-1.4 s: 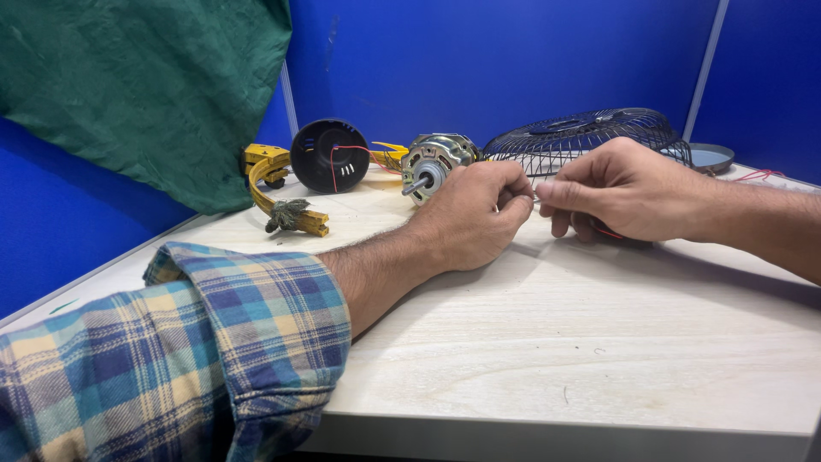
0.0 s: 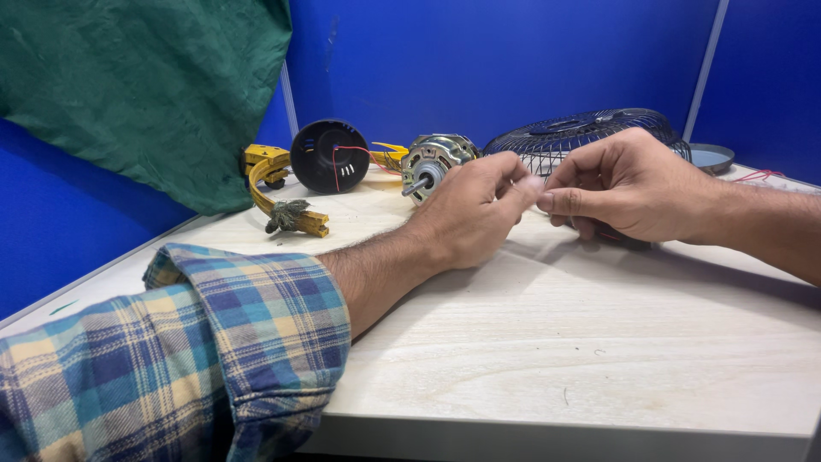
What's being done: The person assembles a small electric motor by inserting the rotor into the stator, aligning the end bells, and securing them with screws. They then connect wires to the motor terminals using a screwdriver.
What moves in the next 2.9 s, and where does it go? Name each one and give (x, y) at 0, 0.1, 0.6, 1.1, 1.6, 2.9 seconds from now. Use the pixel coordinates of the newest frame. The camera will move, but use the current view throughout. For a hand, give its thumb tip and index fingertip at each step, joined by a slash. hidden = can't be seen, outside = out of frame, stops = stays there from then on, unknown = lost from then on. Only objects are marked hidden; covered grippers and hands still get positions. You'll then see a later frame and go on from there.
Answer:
left hand: (534, 191)/(524, 200) (527, 212)/(528, 187) (531, 190)/(528, 207) (529, 193)/(524, 210) (530, 194)/(524, 210) (522, 179)/(509, 221)

